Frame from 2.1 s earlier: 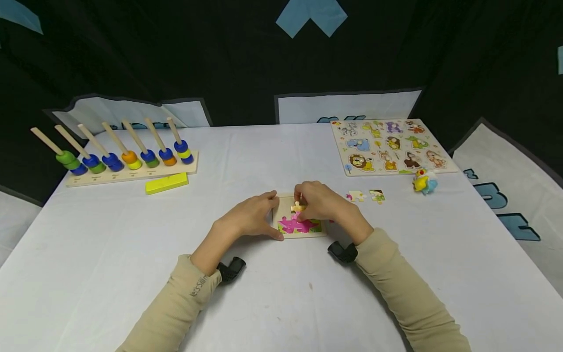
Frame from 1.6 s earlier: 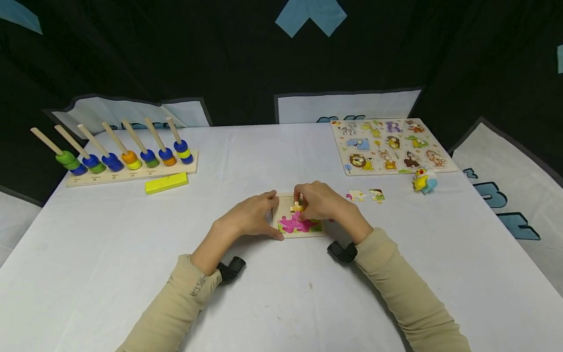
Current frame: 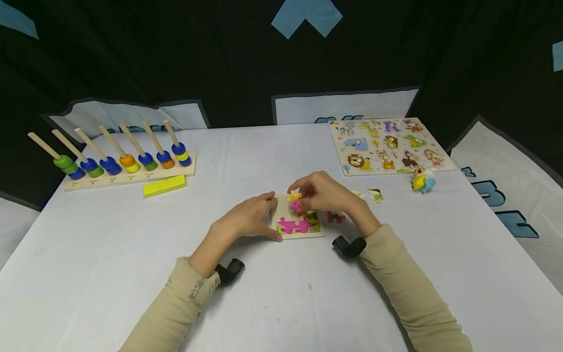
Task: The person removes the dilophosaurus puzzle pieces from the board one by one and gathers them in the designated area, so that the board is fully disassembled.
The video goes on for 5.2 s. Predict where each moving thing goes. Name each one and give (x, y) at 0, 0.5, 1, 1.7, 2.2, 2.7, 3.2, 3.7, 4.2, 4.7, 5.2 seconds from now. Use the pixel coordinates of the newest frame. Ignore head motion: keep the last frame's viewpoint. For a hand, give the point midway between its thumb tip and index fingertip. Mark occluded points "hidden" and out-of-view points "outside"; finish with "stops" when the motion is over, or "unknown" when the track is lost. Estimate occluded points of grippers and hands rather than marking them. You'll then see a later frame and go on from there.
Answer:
pink and yellow cross-shaped puzzle piece: (296, 202) (318, 186) (354, 182) (356, 212) stops
right hand: (287, 198) (310, 181) (346, 178) (348, 209) (349, 209) (350, 210) (351, 210) (352, 211) (361, 205) (355, 175) (301, 186)

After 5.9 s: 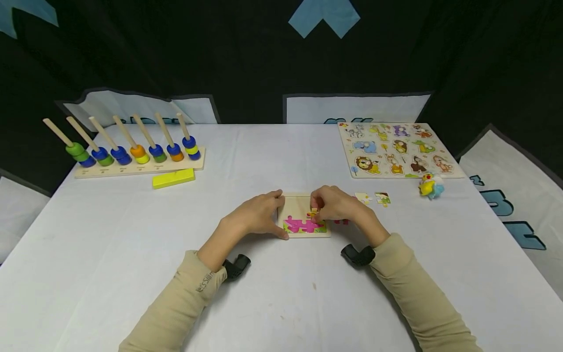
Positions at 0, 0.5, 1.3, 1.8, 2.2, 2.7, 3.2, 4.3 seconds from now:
orange and green puzzle piece: (314, 214) (314, 214) (324, 207) (344, 200) (366, 209) (383, 216) (386, 217) (388, 218)
right hand: (308, 217) (311, 218) (316, 214) (340, 207) (360, 210) (376, 214) (378, 214) (374, 176)

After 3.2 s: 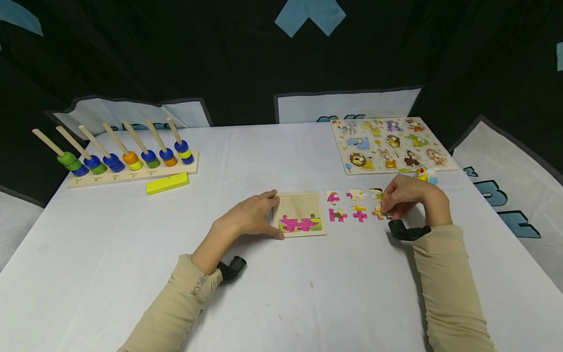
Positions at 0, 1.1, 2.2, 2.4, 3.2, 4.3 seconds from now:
pink and lime corner puzzle piece: (286, 224) (286, 224) (286, 223) (285, 223) (284, 224) (320, 222)
right hand: (373, 210) (367, 172) (280, 223) (280, 222) (280, 221) (312, 218)

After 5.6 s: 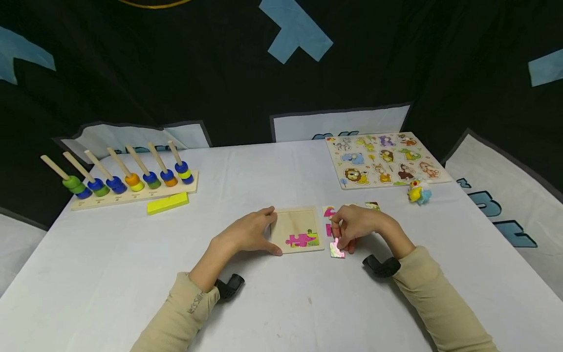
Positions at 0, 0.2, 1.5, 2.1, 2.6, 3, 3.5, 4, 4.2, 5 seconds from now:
mostly pink edge puzzle piece: (297, 241) (297, 241) (297, 241) (297, 241) (295, 239) (295, 239) (293, 235) (303, 225) (319, 221) (361, 244)
right hand: (331, 243) (331, 243) (330, 242) (295, 230) (291, 239) (292, 239) (288, 240) (296, 223) (313, 221) (350, 241)

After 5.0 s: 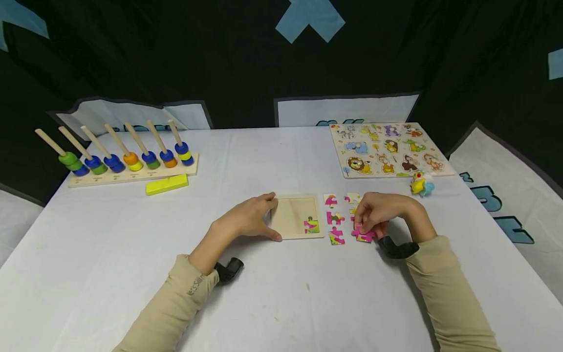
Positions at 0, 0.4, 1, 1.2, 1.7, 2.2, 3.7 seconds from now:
green corner puzzle piece with pink tail: (311, 226) (311, 226) (311, 226) (311, 226) (311, 226) (311, 228) (378, 211)
right hand: (351, 231) (350, 231) (351, 226) (351, 226) (317, 216) (303, 229) (370, 206)

